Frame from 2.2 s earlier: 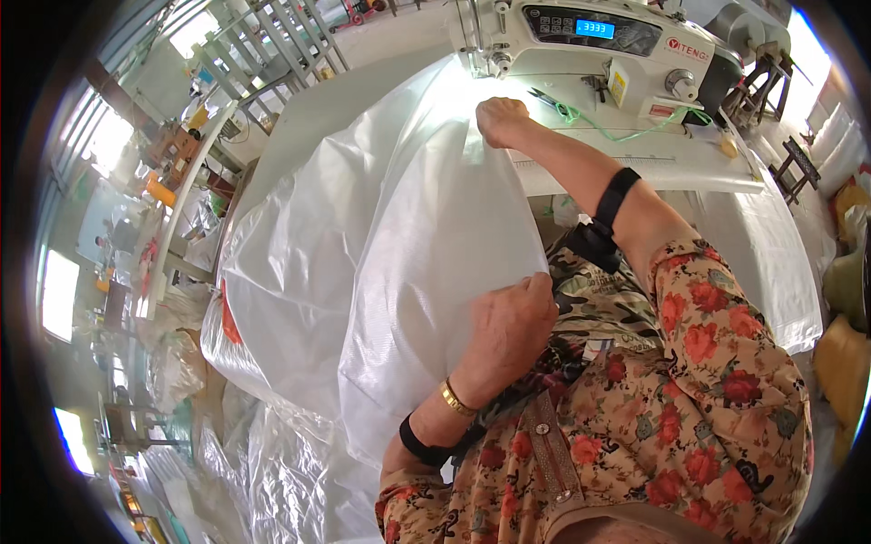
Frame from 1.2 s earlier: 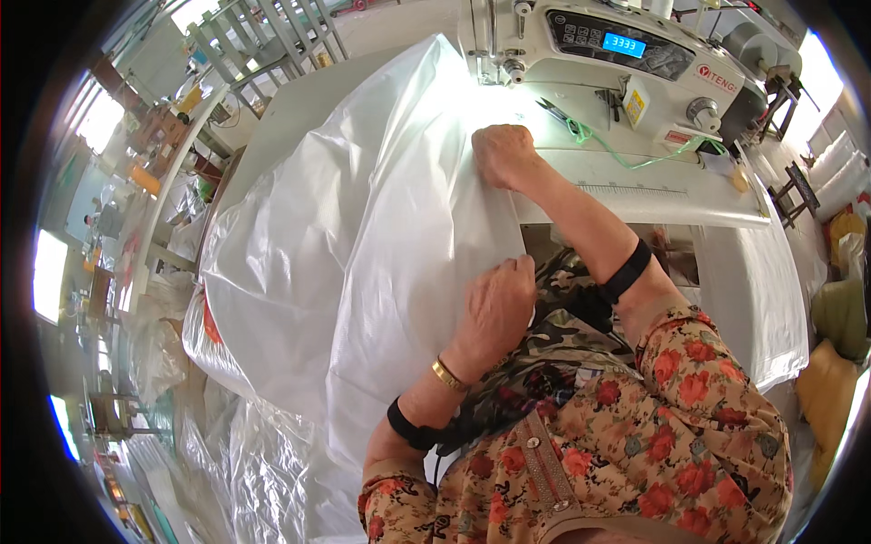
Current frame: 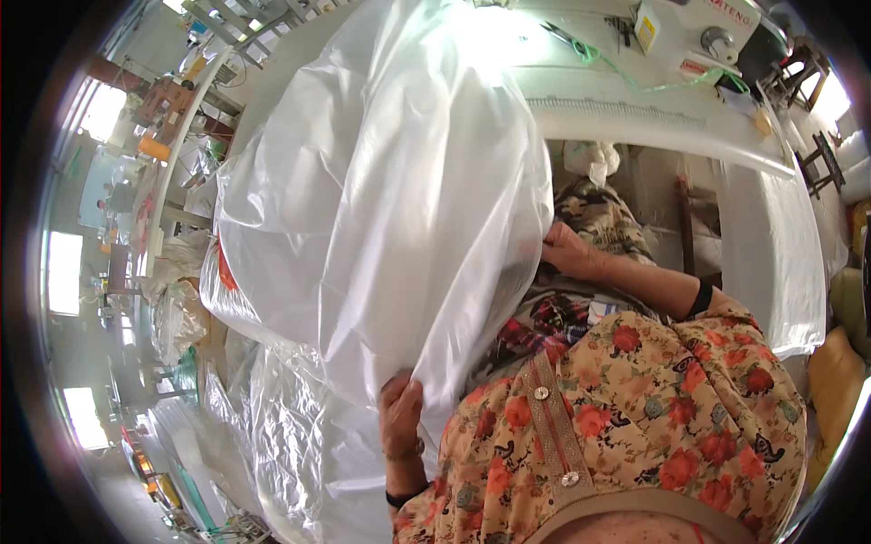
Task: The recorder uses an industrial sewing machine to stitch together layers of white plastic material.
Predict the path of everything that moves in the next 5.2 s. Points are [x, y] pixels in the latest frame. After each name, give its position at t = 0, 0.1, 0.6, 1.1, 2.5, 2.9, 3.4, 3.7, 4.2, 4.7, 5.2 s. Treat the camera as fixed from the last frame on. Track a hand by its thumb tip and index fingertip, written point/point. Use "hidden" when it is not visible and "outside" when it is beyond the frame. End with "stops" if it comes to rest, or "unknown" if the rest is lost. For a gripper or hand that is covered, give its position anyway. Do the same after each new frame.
large white layered plastic sheet: [388, 211] [387, 208] [395, 201] [404, 200] [396, 226] [383, 236] [385, 207] [375, 194] [378, 196] [381, 191] [372, 185]
left hand: [416, 377]/[424, 373] [416, 385]/[425, 380] [483, 291]/[466, 272] [483, 279]/[469, 279] [400, 268]/[396, 283] [488, 295]/[479, 295] [484, 288]/[464, 306] [517, 279]/[499, 293] [565, 280]/[547, 290] [574, 289]/[561, 288] [565, 288]/[556, 289]
right hand: [522, 247]/[513, 248] [528, 259]/[521, 271] [567, 240]/[577, 211] [535, 315]/[530, 303] [535, 301]/[535, 306] [510, 335]/[516, 324] [497, 282]/[512, 275] [475, 60]/[490, 50] [499, 76]/[493, 72] [529, 116]/[525, 100] [508, 95]/[505, 85]

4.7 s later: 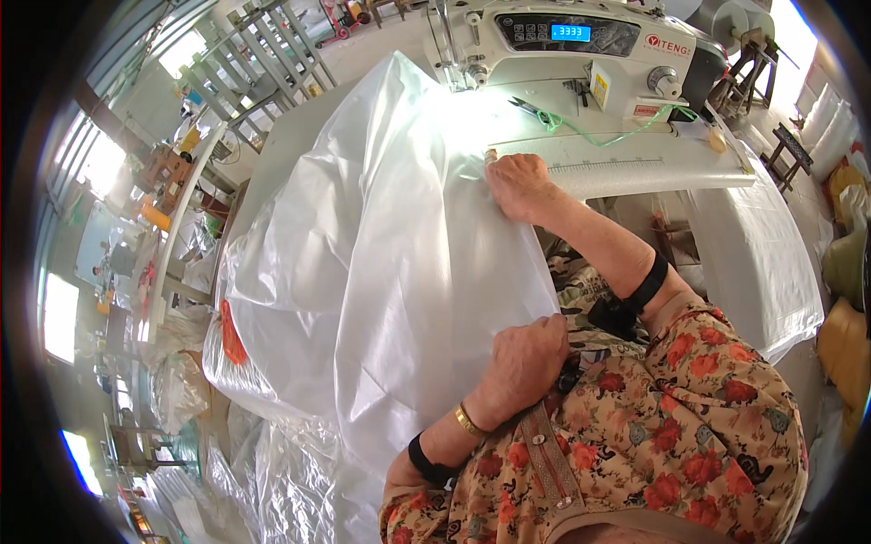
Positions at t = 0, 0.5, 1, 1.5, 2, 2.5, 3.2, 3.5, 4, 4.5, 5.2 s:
large white layered plastic sheet: [384, 265] [375, 260] [377, 266] [378, 260] [376, 267] [379, 260] [385, 257] [380, 279] [380, 274] [400, 256] [290, 168]
left hand: [563, 335]/[552, 336] [555, 335]/[547, 337] [568, 339]/[558, 330] [546, 335]/[535, 334] [543, 324]/[537, 327] [550, 326]/[543, 328] [391, 328]/[368, 301] [296, 389]/[290, 398] [342, 390]/[343, 377] [384, 320]/[385, 305] [143, 205]/[120, 212]
right hand: [508, 187]/[503, 173] [488, 169]/[484, 161] [493, 151]/[492, 150] [484, 161]/[482, 160] [487, 168]/[484, 167] [494, 185]/[494, 183] [488, 184]/[484, 174] [496, 183]/[491, 173] [508, 171]/[502, 164] [502, 179]/[498, 176] [459, 191]/[461, 184]

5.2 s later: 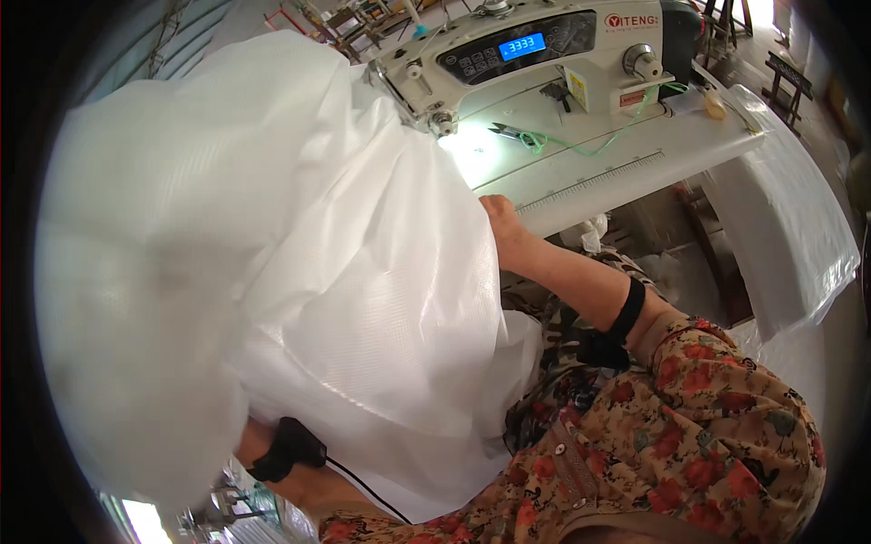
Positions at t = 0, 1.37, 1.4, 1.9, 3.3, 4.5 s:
large white layered plastic sheet: [299, 258] [321, 308] [325, 300] [356, 347] [352, 345] [351, 330]
left hand: [178, 316]/[159, 322] [363, 234]/[362, 224] [368, 231]/[364, 219] [524, 343]/[494, 319] [469, 381]/[469, 383] [359, 373]/[373, 377]
right hand: [465, 236]/[465, 228] [484, 224]/[481, 219] [484, 220]/[483, 215] [485, 212]/[483, 208] [499, 415]/[501, 419] [450, 320]/[446, 304]

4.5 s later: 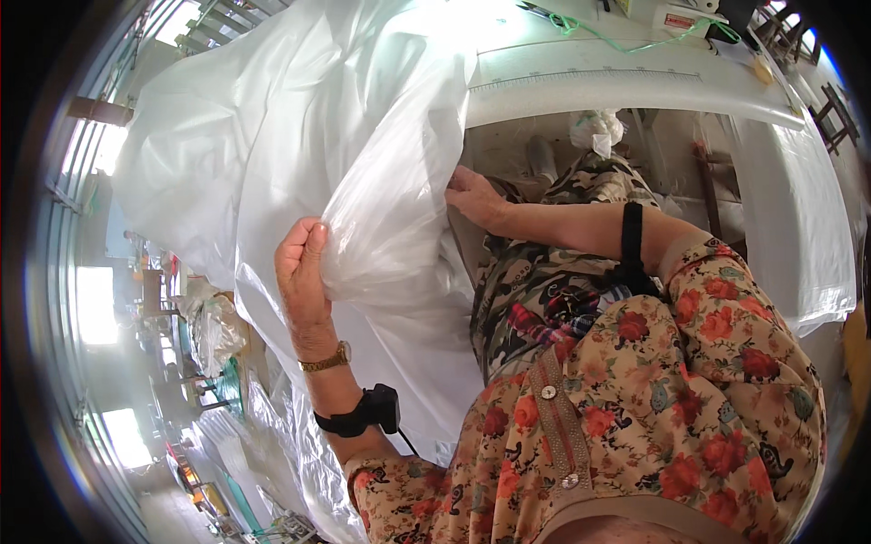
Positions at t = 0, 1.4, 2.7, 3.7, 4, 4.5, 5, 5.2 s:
large white layered plastic sheet: [320, 184] [318, 183] [330, 196] [303, 188] [342, 193] [354, 200] [355, 191] [363, 186]
left hand: [318, 224]/[333, 231] [372, 245]/[366, 230] [314, 285]/[314, 308] [318, 213]/[314, 208] [412, 318]/[409, 311] [406, 224]/[378, 203] [446, 242]/[426, 238] [429, 228]/[418, 228]
right hand: [432, 191]/[431, 175] [495, 243]/[483, 231] [555, 298]/[518, 260] [496, 311]/[480, 298] [502, 322]/[482, 309] [562, 268]/[572, 268] [488, 214]/[498, 218] [439, 210]/[449, 214]

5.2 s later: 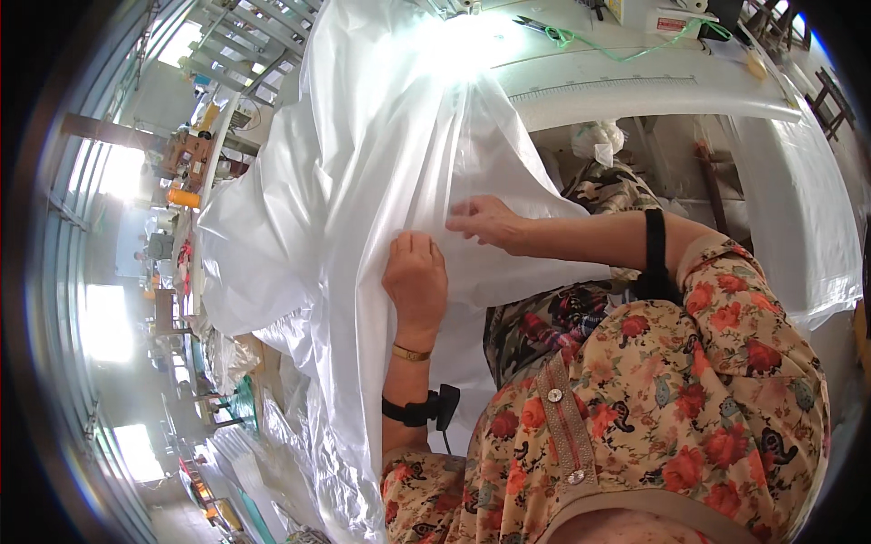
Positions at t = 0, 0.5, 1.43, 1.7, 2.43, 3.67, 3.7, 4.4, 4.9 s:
large white layered plastic sheet: [374, 204] [374, 210] [384, 224] [383, 221] [376, 224] [361, 203] [360, 204] [361, 217] [363, 217]
left hand: [440, 243]/[429, 243] [463, 242]/[459, 249] [484, 241]/[482, 250] [491, 240]/[489, 258] [475, 265]/[470, 274] [491, 259]/[486, 259] [471, 276]/[465, 277] [512, 271]/[506, 271] [545, 272]/[540, 273]
right hand: [449, 225]/[459, 228] [492, 252]/[497, 260] [510, 299]/[512, 287] [509, 309]/[512, 293] [552, 264]/[562, 260] [404, 215]/[395, 204] [389, 250]/[379, 240] [477, 70]/[493, 67] [511, 113]/[508, 107]

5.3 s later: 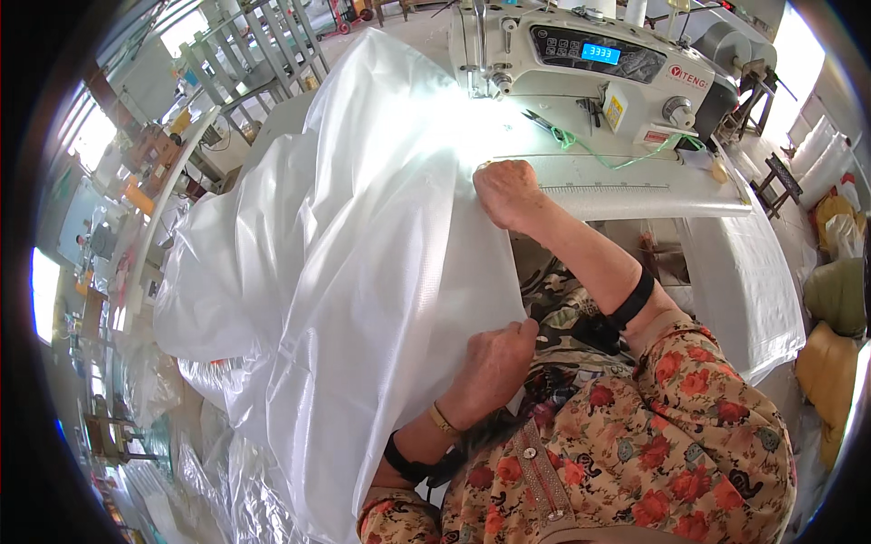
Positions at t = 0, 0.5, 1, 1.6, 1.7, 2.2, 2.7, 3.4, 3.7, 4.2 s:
large white layered plastic sheet: [340, 265] [344, 252] [339, 263] [340, 227] [338, 232] [353, 266] [363, 267] [388, 254] [375, 264] [356, 286]
left hand: [521, 344]/[523, 341] [507, 282]/[501, 284] [526, 273]/[521, 273] [497, 231]/[491, 231] [497, 216]/[491, 215] [486, 292]/[470, 284] [435, 349]/[438, 342] [454, 322]/[452, 306] [495, 282]/[476, 270] [496, 234]/[483, 226]
right hand: [501, 200]/[496, 197] [478, 159]/[474, 153] [504, 202]/[503, 195] [481, 177]/[479, 178] [478, 165]/[476, 165] [520, 210]/[526, 203] [565, 229]/[551, 245] [480, 306]/[474, 323] [482, 346]/[486, 343] [557, 253]/[567, 251]

